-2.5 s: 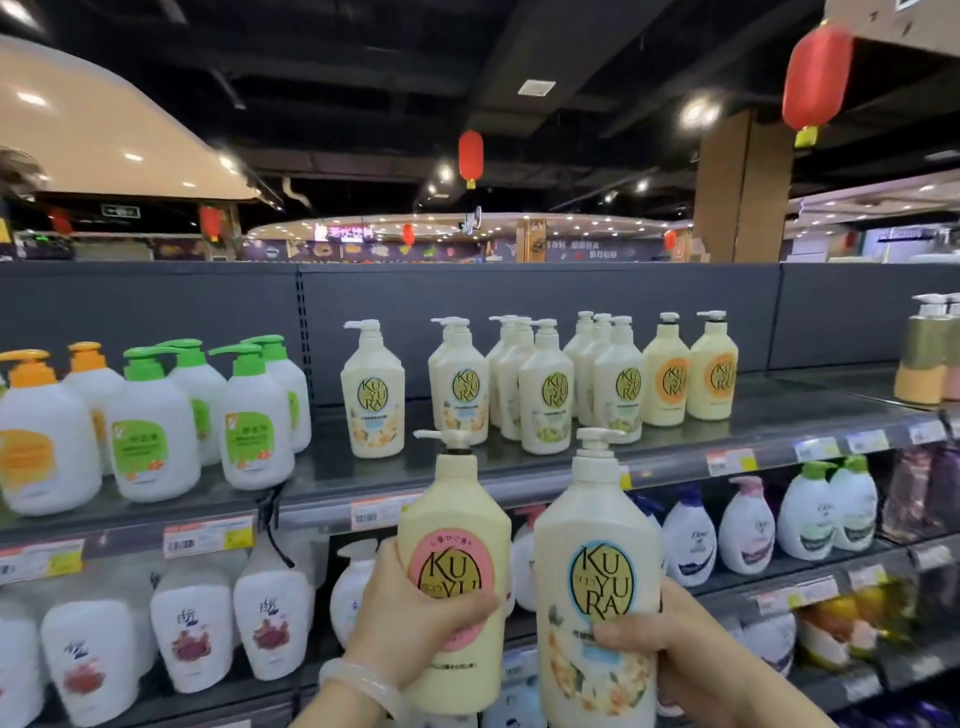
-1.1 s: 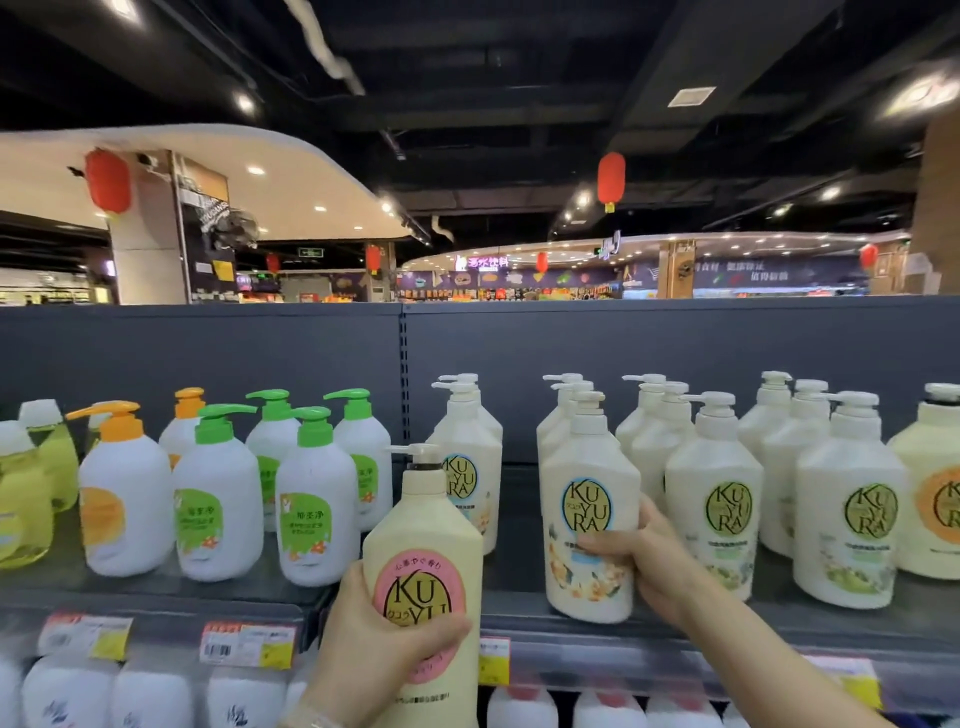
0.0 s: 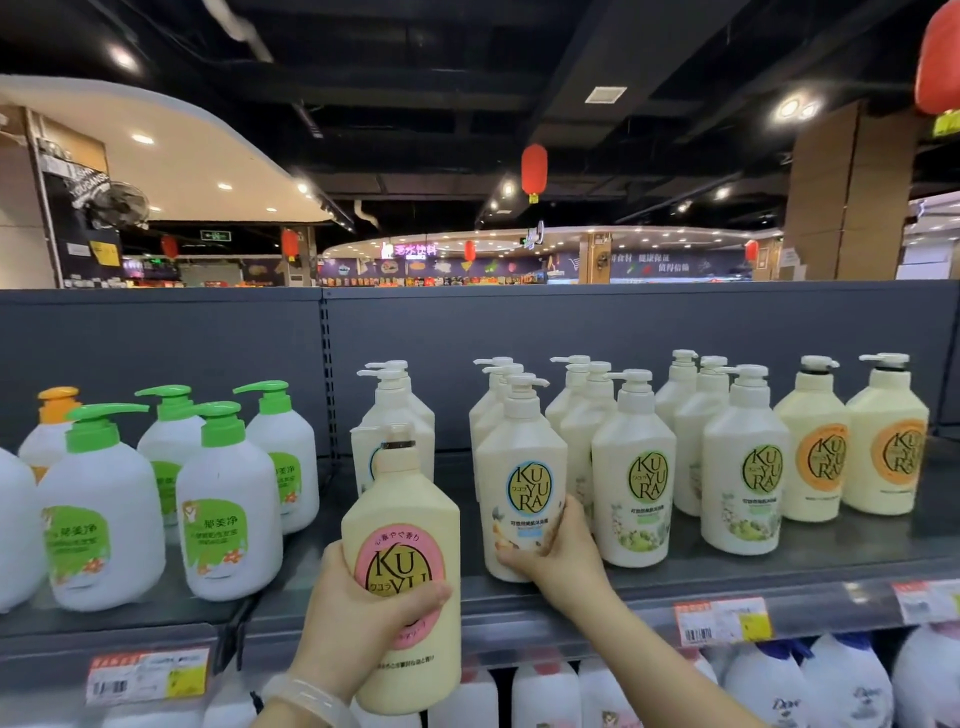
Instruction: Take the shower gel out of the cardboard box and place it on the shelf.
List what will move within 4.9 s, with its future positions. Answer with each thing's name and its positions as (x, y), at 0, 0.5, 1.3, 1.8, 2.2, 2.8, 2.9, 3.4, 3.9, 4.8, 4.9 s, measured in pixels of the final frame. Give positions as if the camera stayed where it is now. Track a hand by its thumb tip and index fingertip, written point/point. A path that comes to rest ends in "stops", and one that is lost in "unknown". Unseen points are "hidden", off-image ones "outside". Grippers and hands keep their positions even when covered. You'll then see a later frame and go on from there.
cream Kuyura pump bottle with pink label: (402, 582) (563, 589) outside outside outside outside outside outside outside (959, 442) outside
cream Kuyura pump bottle with orange label: (885, 441) (885, 441) (885, 441) (885, 441) (885, 441) (885, 441) (885, 441) (879, 441) (862, 443) (896, 444) (896, 444)
left hand: (453, 602)/(398, 545) (614, 615)/(546, 546) outside outside outside outside/(938, 469) outside/(937, 467) (923, 457)/(835, 444) (905, 473)/(835, 454) (833, 475)/(755, 451) (833, 477)/(753, 451)
right hand: (493, 550)/(533, 500) (637, 554)/(629, 556) outside outside outside outside outside outside outside/(955, 446) stops

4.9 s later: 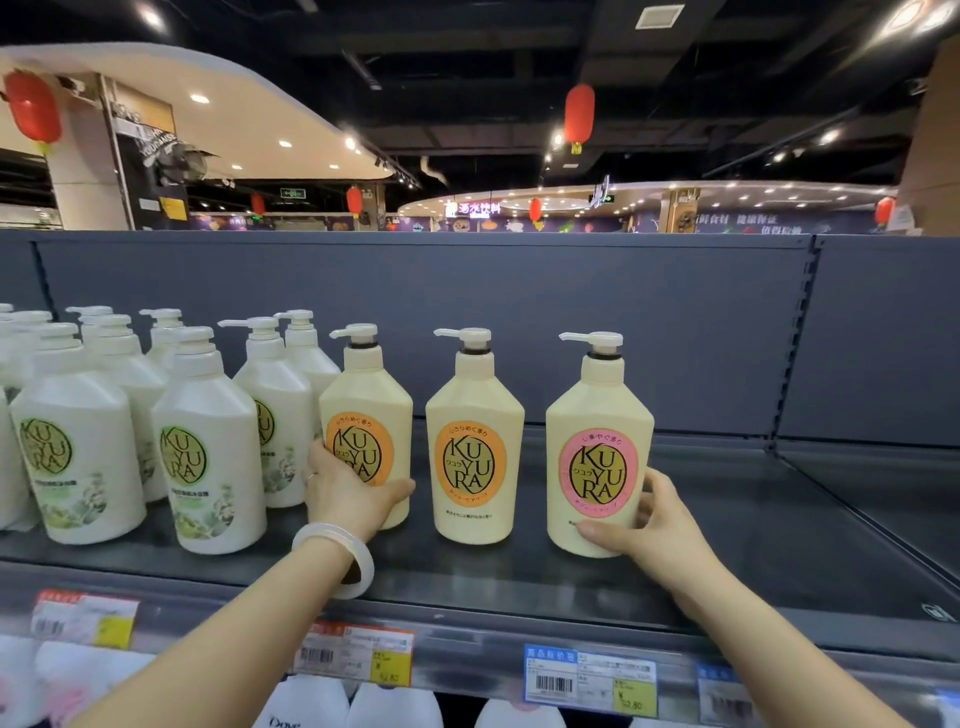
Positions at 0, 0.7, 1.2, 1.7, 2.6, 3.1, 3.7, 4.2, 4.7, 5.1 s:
left hand: (412, 480)/(329, 437) outside/(171, 686) unknown
right hand: (576, 529)/(613, 465) outside/(204, 695) unknown

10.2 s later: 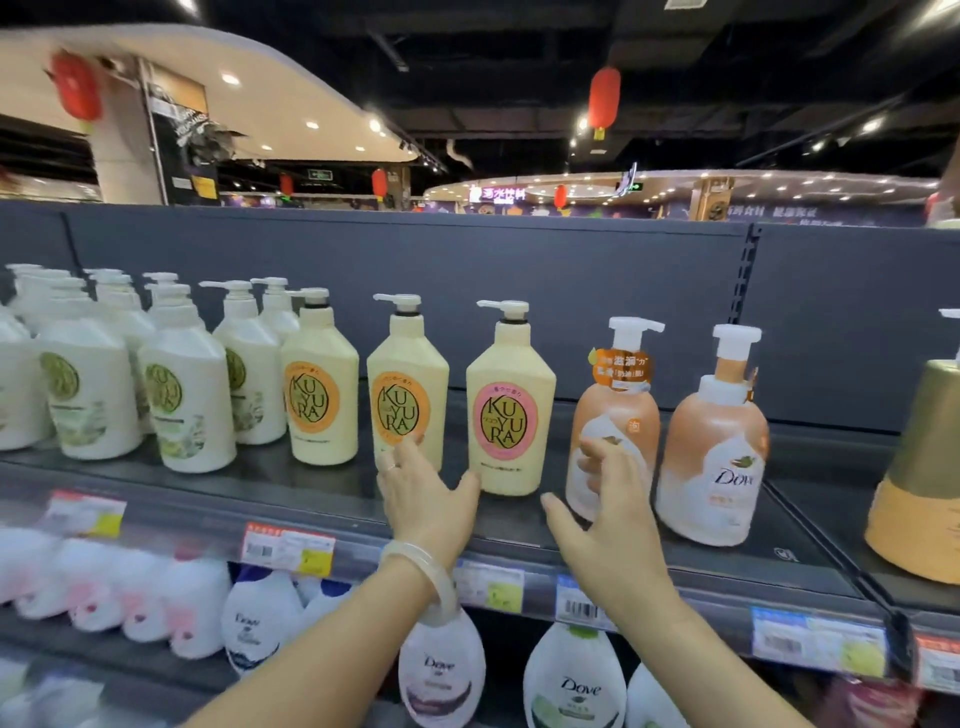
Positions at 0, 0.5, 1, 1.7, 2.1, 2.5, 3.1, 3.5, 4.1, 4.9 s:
cream Kuyura pump bottle with pink label: (509, 411) (509, 411) (509, 411) (509, 411) (509, 411) (509, 411) (509, 411) (501, 415) (453, 413) (452, 414)
cream Kuyura pump bottle with orange label: (321, 387) (325, 389) (346, 386) (378, 372) (374, 352) (378, 349) (379, 366) stops
cream Kuyura pump bottle with orange label: (406, 395) (409, 398) (407, 401) (390, 408) (339, 400) (348, 405) (341, 402) (344, 403) (336, 401) (335, 403)
left hand: (472, 466)/(417, 427) (335, 414)/(271, 383) (355, 426)/(343, 393) (350, 396)/(355, 400) (331, 380)/(371, 406) (332, 385)/(352, 402) (376, 443)/(304, 366) (375, 444)/(321, 377) (378, 440)/(302, 362) (662, 478)/(572, 409)
right hand: (543, 497)/(565, 439) (374, 435)/(445, 398) (370, 427)/(399, 406) (340, 456)/(389, 411) (284, 436)/(328, 412) (294, 433)/(351, 408) (458, 435)/(541, 388) (452, 441)/(513, 413) (411, 447)/(483, 405) (666, 488)/(761, 435)

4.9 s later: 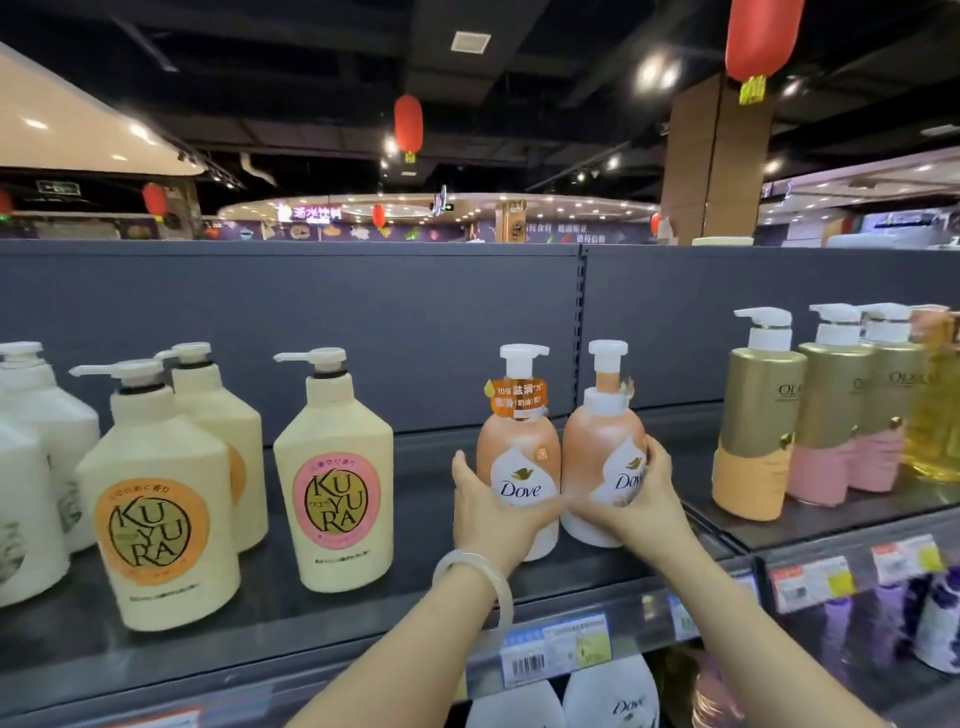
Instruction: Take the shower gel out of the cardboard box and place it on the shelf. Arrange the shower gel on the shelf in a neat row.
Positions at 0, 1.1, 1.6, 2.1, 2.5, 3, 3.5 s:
peach Dove pump bottle with orange neck tag: (518, 473) (464, 480) (460, 481) (466, 468) (466, 468) hidden hidden
peach Dove pump bottle: (603, 465) (568, 469) (572, 468) (575, 483) hidden hidden hidden
left hand: (570, 497)/(467, 444) (513, 507)/(439, 468) (516, 505)/(431, 468) (412, 608)/(363, 535) outside unknown
right hand: (571, 504)/(633, 433) (536, 510)/(594, 437) (536, 506)/(601, 433) (416, 558)/(428, 495) outside unknown

